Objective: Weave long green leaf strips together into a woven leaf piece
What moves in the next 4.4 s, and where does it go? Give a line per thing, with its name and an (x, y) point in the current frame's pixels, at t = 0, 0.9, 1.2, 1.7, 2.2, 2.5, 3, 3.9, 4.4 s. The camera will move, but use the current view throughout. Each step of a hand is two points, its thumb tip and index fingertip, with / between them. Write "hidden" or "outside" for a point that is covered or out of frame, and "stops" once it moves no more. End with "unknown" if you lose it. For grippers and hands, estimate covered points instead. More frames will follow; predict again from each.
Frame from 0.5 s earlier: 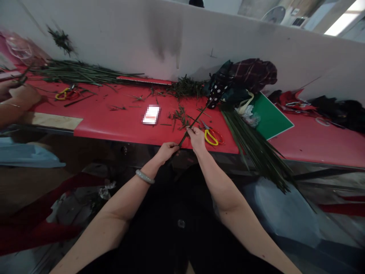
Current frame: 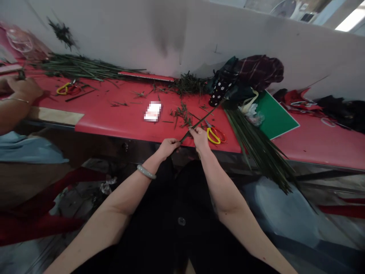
green leaf strip weaving: (189, 132) (209, 122) (183, 124) (176, 128) (179, 129) (181, 127) (179, 127) (180, 124) (180, 124)
left hand: (182, 143)/(181, 146) (179, 130)/(179, 133) (180, 126)/(181, 129) (175, 126)/(174, 129) (180, 126)/(178, 130) (182, 126)/(180, 130) stops
right hand: (190, 128)/(189, 131) (219, 123)/(217, 125) (187, 124)/(189, 125) (179, 132)/(178, 125) (182, 132)/(179, 130) (184, 132)/(180, 130) (182, 129)/(178, 128) (182, 127)/(182, 130) (181, 125)/(182, 127)

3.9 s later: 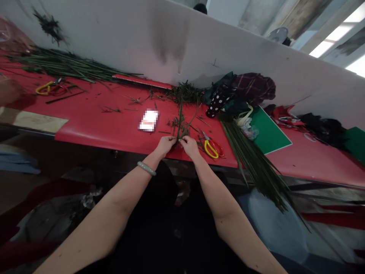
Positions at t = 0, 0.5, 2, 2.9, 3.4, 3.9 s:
green leaf strip weaving: (178, 137) (179, 136) (184, 134) (179, 136) (184, 146) (180, 157)
left hand: (179, 140)/(179, 141) (179, 141)/(178, 140) (183, 140)/(182, 143) (179, 138)/(179, 140) (183, 150)/(182, 154) (180, 154)/(179, 161)
right hand: (180, 140)/(180, 143) (179, 138)/(180, 140) (182, 135)/(182, 138) (193, 141)/(191, 141) (187, 145)/(187, 145) (182, 162)/(180, 162)

